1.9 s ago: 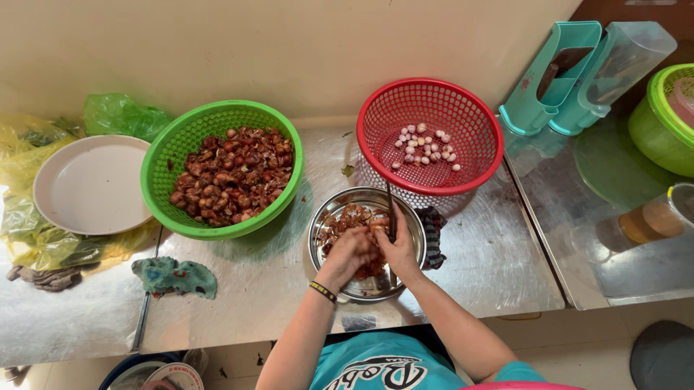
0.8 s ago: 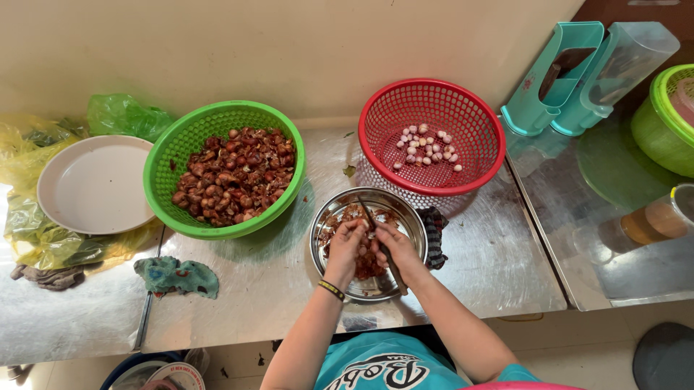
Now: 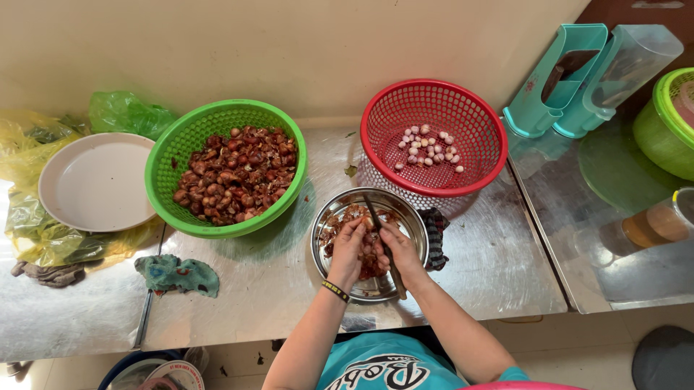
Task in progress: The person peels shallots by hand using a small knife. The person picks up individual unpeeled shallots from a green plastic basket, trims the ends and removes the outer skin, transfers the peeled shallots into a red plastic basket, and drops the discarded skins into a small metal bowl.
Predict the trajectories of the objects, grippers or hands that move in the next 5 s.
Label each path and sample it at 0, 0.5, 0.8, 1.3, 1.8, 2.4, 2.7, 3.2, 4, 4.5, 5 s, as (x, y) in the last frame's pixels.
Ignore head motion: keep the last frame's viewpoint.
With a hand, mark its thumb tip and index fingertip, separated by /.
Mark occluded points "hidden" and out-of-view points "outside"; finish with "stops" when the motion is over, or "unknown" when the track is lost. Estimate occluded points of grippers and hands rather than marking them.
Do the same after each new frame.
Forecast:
small dark-bladed knife: (384, 245) (386, 249) (391, 245) (384, 256) (387, 252) (384, 253) (386, 253) (392, 246) (391, 242) (426, 167) (384, 248)
small shallot: hidden hidden hidden hidden hidden hidden hidden hidden hidden (352, 245) (352, 228)
left hand: (362, 226)/(365, 221) (368, 227)/(367, 224) (357, 227)/(361, 220) (358, 227)/(361, 222) (361, 231)/(365, 223) (360, 227)/(364, 222) (357, 229)/(362, 221) (353, 226)/(358, 217) (350, 227)/(357, 220) (346, 230)/(353, 229) (345, 224)/(353, 221)
right hand: (383, 233)/(375, 226) (387, 233)/(378, 235) (392, 226)/(384, 230) (380, 242)/(370, 225) (383, 239)/(369, 227) (380, 240)/(369, 226) (382, 235)/(369, 231) (388, 229)/(381, 216) (385, 227)/(380, 217) (416, 174)/(431, 148) (384, 229)/(372, 224)

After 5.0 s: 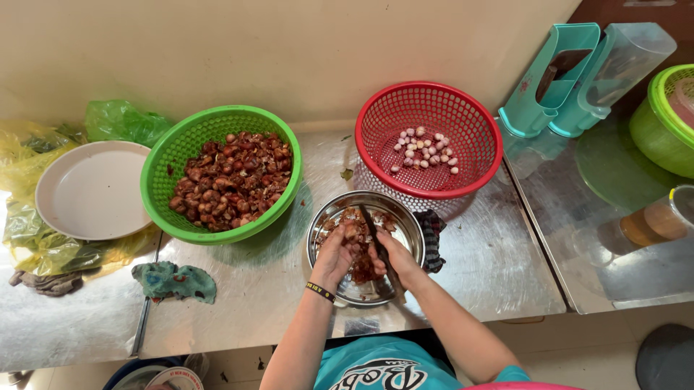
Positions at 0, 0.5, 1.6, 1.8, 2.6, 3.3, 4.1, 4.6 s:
small dark-bladed knife: (381, 250) (366, 247) (385, 256) (373, 247) (378, 251) (382, 255) (387, 246) (377, 251)
right hand: (381, 231)/(369, 226) (360, 253)/(365, 224) (377, 235)/(374, 223) (366, 250)/(364, 225) (376, 237)/(362, 234) (375, 239)/(373, 221) (383, 229)/(377, 221) (377, 236)/(364, 239)

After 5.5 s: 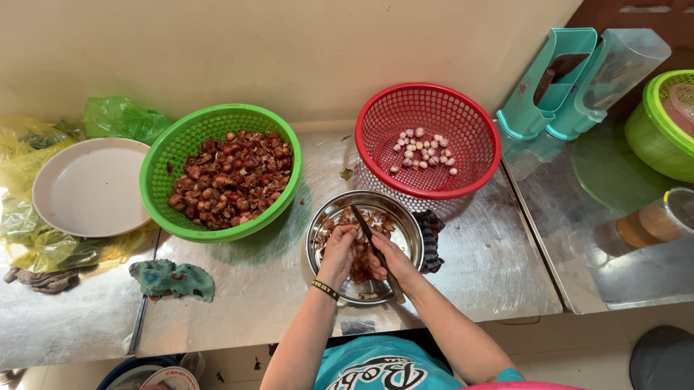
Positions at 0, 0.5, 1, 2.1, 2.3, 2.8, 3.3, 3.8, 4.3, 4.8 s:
small dark-bladed knife: (377, 252) (376, 256) (380, 254) (384, 255) (381, 258) (384, 267) (382, 254) (381, 256) (383, 256) (382, 251)
small shallot: (355, 230) (340, 233) (357, 230) (358, 233) (355, 233) (359, 229) stops
left hand: (354, 230)/(353, 228) (336, 219)/(340, 219) (354, 229)/(354, 226) (356, 235)/(358, 229) (357, 233)/(357, 229) (355, 234)/(360, 226) (354, 233)/(359, 224) (355, 232)/(357, 225) (356, 232)/(360, 224) (352, 233)/(352, 229)
right hand: (375, 238)/(361, 229) (374, 242)/(361, 230) (375, 244)/(367, 226) (379, 239)/(365, 232) (380, 245)/(366, 235) (372, 250)/(367, 231) (377, 241)/(366, 227) (377, 243)/(365, 225) (379, 242)/(369, 225) (369, 244)/(371, 212)

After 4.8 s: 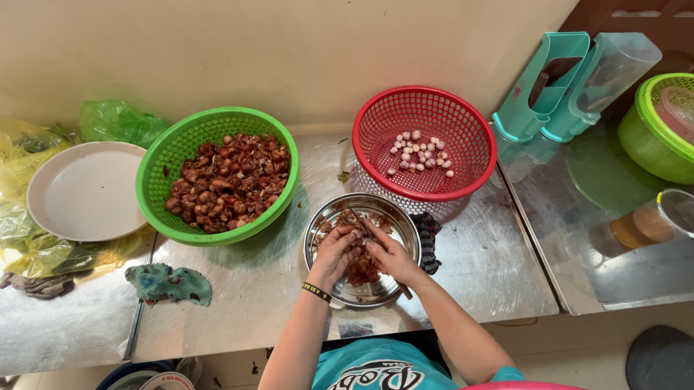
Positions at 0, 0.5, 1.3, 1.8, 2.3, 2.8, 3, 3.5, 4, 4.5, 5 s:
small dark-bladed knife: (381, 251) (402, 177) (366, 233) (408, 199) (383, 266) (384, 266) (377, 256) (381, 257) (391, 252) (380, 268) (379, 270)
right hand: (367, 245)/(369, 213) (398, 195)/(405, 162) (375, 246)/(364, 212) (395, 194)/(401, 169) (371, 245)/(364, 232) (370, 246)/(362, 234) (376, 240)/(366, 238) (380, 238)/(371, 248) (389, 232)/(382, 247) (370, 249)/(362, 232) (370, 248)/(363, 231)

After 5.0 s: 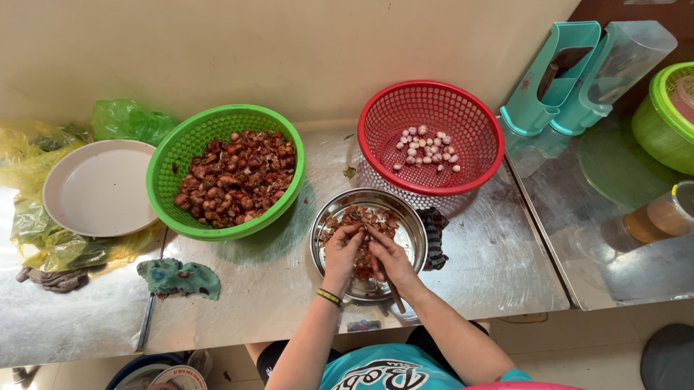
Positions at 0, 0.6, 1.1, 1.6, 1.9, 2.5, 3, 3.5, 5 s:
small dark-bladed knife: (382, 265) (387, 256) (381, 266) (380, 260) (385, 258) (390, 252) (382, 260) stops
right hand: (372, 243)/(365, 227) (382, 240)/(370, 233) (368, 249)/(362, 229) (371, 245)/(365, 232) (376, 243)/(367, 229) (384, 235)/(376, 222) (373, 246)/(362, 230) (377, 243)/(366, 231) (381, 240)/(375, 226)

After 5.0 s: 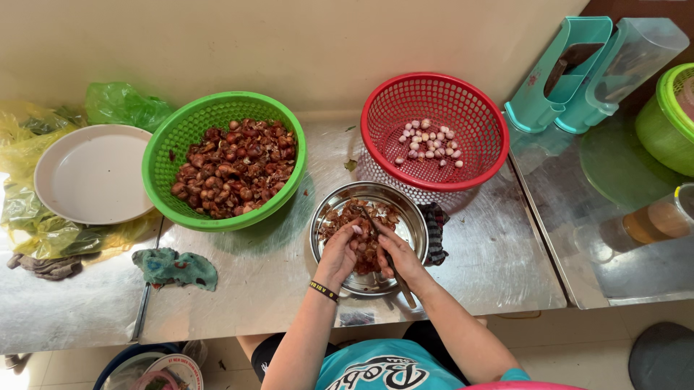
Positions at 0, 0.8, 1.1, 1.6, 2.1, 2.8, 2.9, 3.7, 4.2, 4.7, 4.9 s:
small dark-bladed knife: (387, 256) (423, 144) (392, 237) (382, 261) (387, 263) (386, 254) (390, 249) (384, 265) (385, 257) stops
small shallot: (357, 230) (423, 188) (449, 172) stops
small shallot: hidden hidden (343, 226) (346, 223) (358, 231) (360, 227) (358, 226) (355, 226) (357, 229) stops
right hand: (383, 238)/(377, 223) (419, 162)/(429, 131) (372, 234)/(369, 211) (367, 246)/(358, 229) (371, 243)/(366, 228) (384, 233)/(373, 232) (390, 229)/(377, 224) (372, 247)/(367, 228) (379, 244)/(368, 228) stops

